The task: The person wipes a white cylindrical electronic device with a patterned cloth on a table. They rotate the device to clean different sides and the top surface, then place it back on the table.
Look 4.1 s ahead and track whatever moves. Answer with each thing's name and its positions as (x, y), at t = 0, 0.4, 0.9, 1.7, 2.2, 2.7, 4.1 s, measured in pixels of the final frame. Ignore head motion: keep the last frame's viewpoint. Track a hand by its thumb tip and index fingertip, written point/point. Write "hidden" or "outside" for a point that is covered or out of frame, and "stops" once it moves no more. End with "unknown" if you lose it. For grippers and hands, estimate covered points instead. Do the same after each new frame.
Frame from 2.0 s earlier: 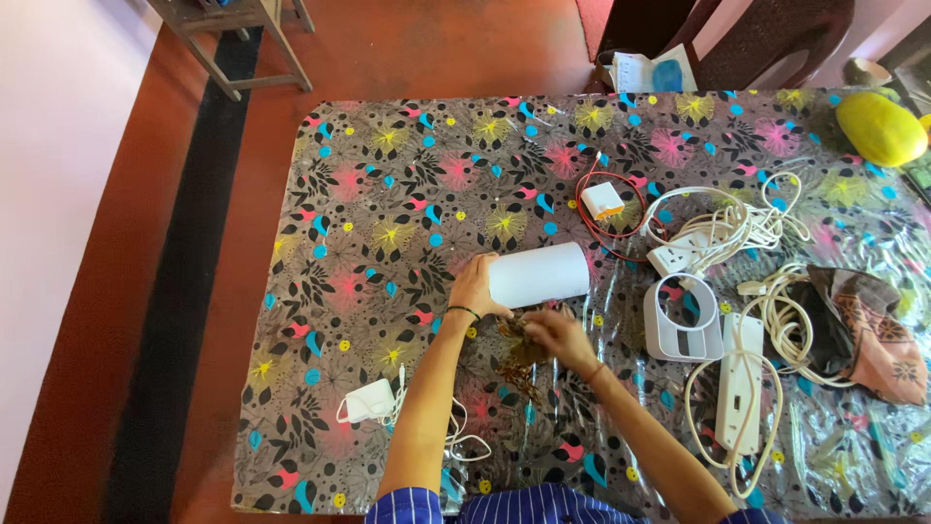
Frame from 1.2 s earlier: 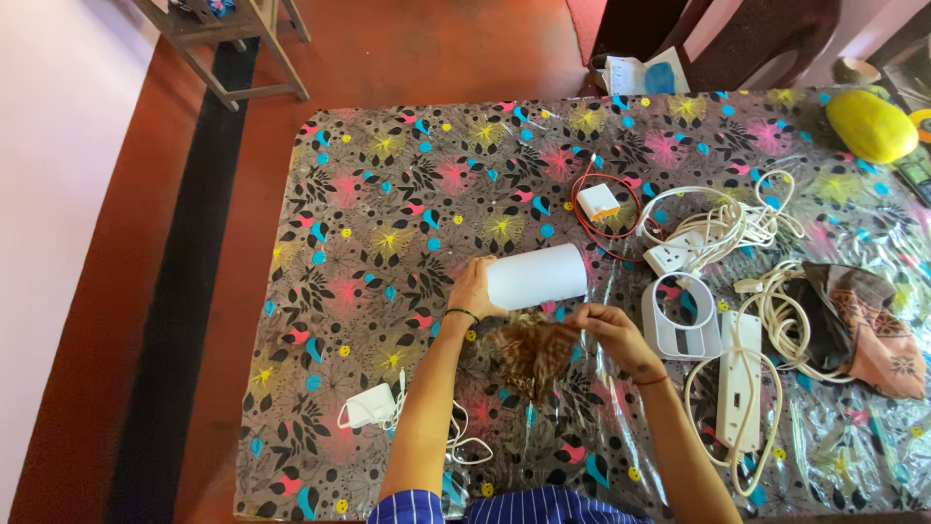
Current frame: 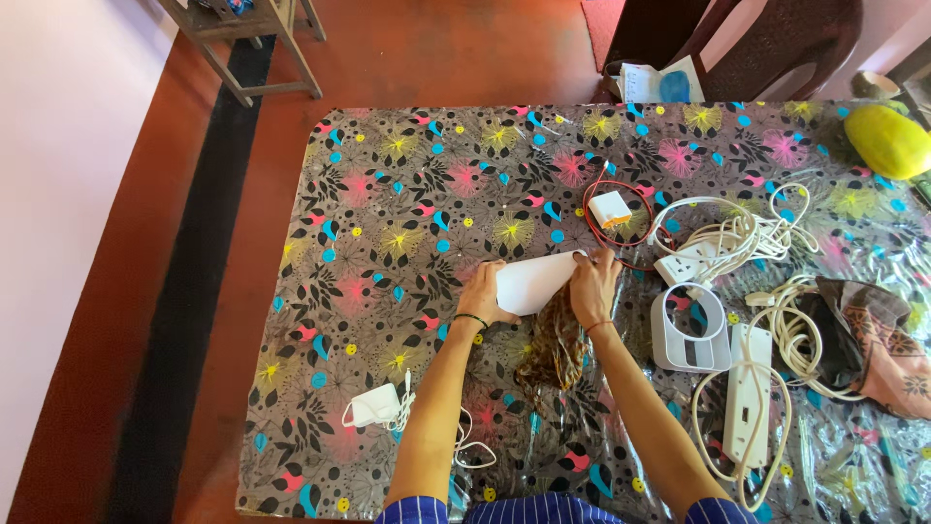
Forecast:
brown patterned cloth: (556, 339) (543, 361) (543, 359) (541, 347) (554, 353) stops
right hand: (580, 270)/(576, 257) (529, 280)/(524, 268) (540, 340)/(523, 325) (528, 271)/(525, 265) (580, 274)/(572, 266) (510, 318)/(503, 303) (572, 297)/(567, 274)

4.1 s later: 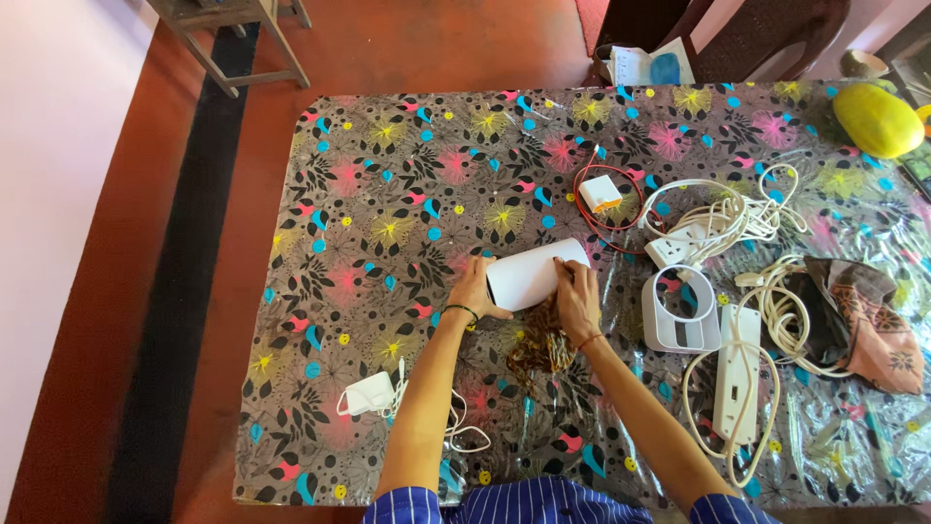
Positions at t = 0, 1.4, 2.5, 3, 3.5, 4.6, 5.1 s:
brown patterned cloth: (543, 342) (536, 348) (539, 348) (542, 343) (544, 340) (534, 347) (549, 322)
left hand: (508, 320)/(492, 259) (508, 318)/(493, 260) (508, 318)/(495, 260) (506, 298)/(499, 247) (502, 298)/(495, 251) (503, 304)/(492, 247) (505, 312)/(496, 252)
right hand: (564, 283)/(560, 260) (514, 308)/(505, 281) (523, 310)/(515, 287) (570, 313)/(573, 300) (571, 313)/(572, 302) (505, 269)/(503, 259) (573, 249)/(572, 243)

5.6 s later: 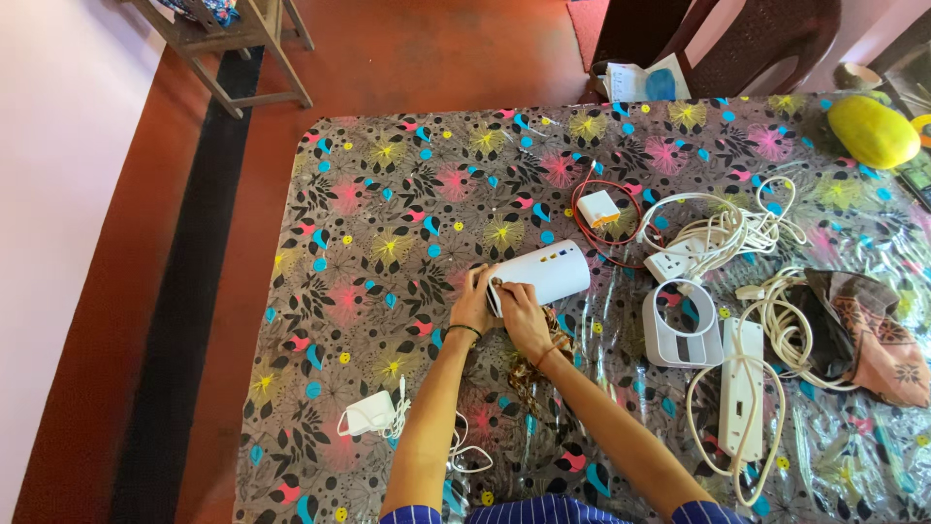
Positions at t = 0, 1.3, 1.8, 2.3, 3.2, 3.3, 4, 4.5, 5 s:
brown patterned cloth: (537, 357) (547, 353) (551, 340) (550, 330) (541, 356) (537, 360) (544, 346) (538, 356) (543, 342)
right hand: (508, 305)/(501, 286) (511, 310)/(510, 299) (562, 279)/(562, 265) (575, 251)/(573, 245) (512, 298)/(502, 281) (516, 287)/(507, 270) (550, 267)/(543, 255) (532, 301)/(525, 289) (567, 287)/(571, 278)

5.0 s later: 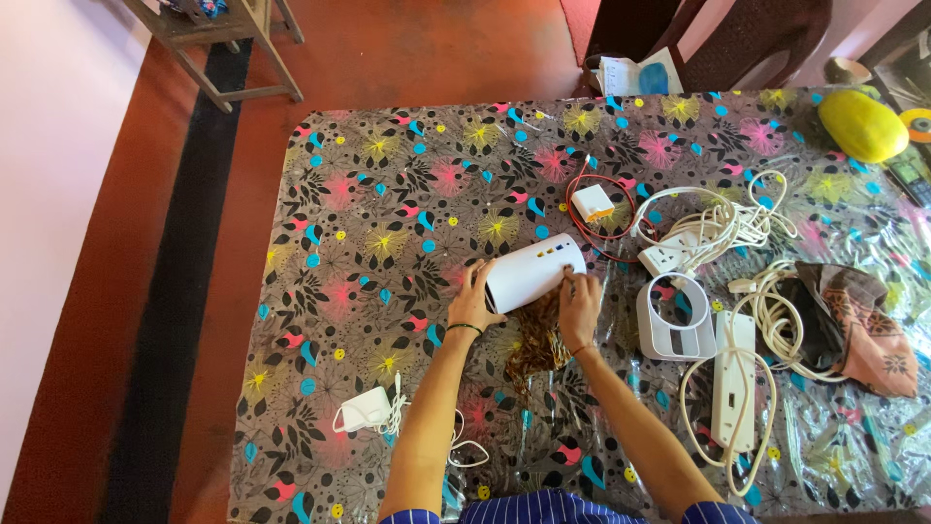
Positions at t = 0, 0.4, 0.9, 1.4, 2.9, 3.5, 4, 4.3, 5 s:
white cylindrical electronic device: (534, 272) (535, 269) (525, 261) (522, 248) (532, 263) stops
brown patterned cloth: (540, 338) (541, 340) (530, 350) (529, 343) (571, 289) stops
left hand: (503, 322)/(493, 261) (495, 310)/(491, 258) (532, 295)/(504, 237) (532, 279)/(492, 232) (549, 282)/(516, 216) (548, 282)/(518, 217) (538, 289)/(529, 216) (518, 287)/(551, 227) (520, 283)/(546, 224)
right hand: (564, 283)/(568, 274) (504, 311)/(503, 297) (530, 318)/(532, 310) (534, 325)/(536, 315) (552, 232)/(533, 229) (575, 240)/(577, 218) (586, 243)/(577, 227) (570, 252)/(563, 241) (570, 252)/(562, 238)

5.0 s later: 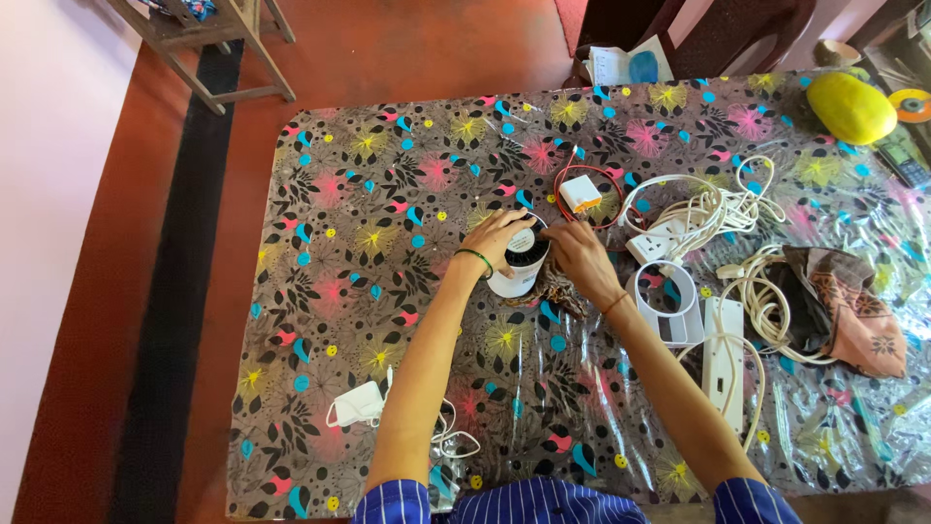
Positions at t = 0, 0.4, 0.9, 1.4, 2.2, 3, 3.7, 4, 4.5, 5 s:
left hand: (509, 279)/(533, 219) (505, 278)/(536, 222) (540, 282)/(514, 210) (538, 279)/(518, 206) (531, 277)/(520, 208) (535, 275)/(504, 207) stops
right hand: (556, 247)/(548, 233) (571, 248)/(564, 239) (560, 239)/(554, 230) (530, 219)/(527, 213) (549, 235)/(532, 227) (524, 241)/(513, 233) (524, 237)/(515, 228) (524, 240)/(505, 239) (549, 203)/(534, 190) (527, 214)/(522, 214)

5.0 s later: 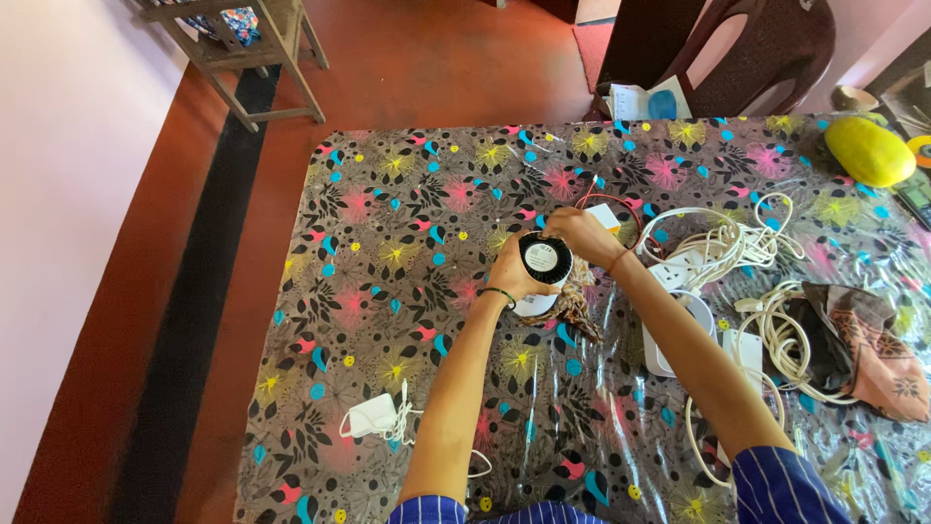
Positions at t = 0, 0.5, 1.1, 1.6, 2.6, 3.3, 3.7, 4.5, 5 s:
white cylindrical electronic device: (541, 272) (543, 269) (544, 270) (545, 273) (543, 269) (520, 264) (519, 274) (521, 280) (522, 282)
left hand: (556, 291)/(528, 232) (557, 289)/(531, 230) (560, 292)/(533, 231) (558, 294)/(531, 232) (573, 282)/(514, 224) (496, 250)/(466, 247) (484, 271)/(469, 275) (480, 276)/(473, 285) (491, 278)/(472, 280)
right hand: (551, 234)/(546, 233) (570, 220)/(560, 216) (557, 227)/(552, 226) (577, 243)/(573, 237) (599, 269)/(602, 260) (615, 293)/(617, 284) (596, 304)/(597, 296) (524, 307)/(534, 270) (521, 312)/(527, 273)

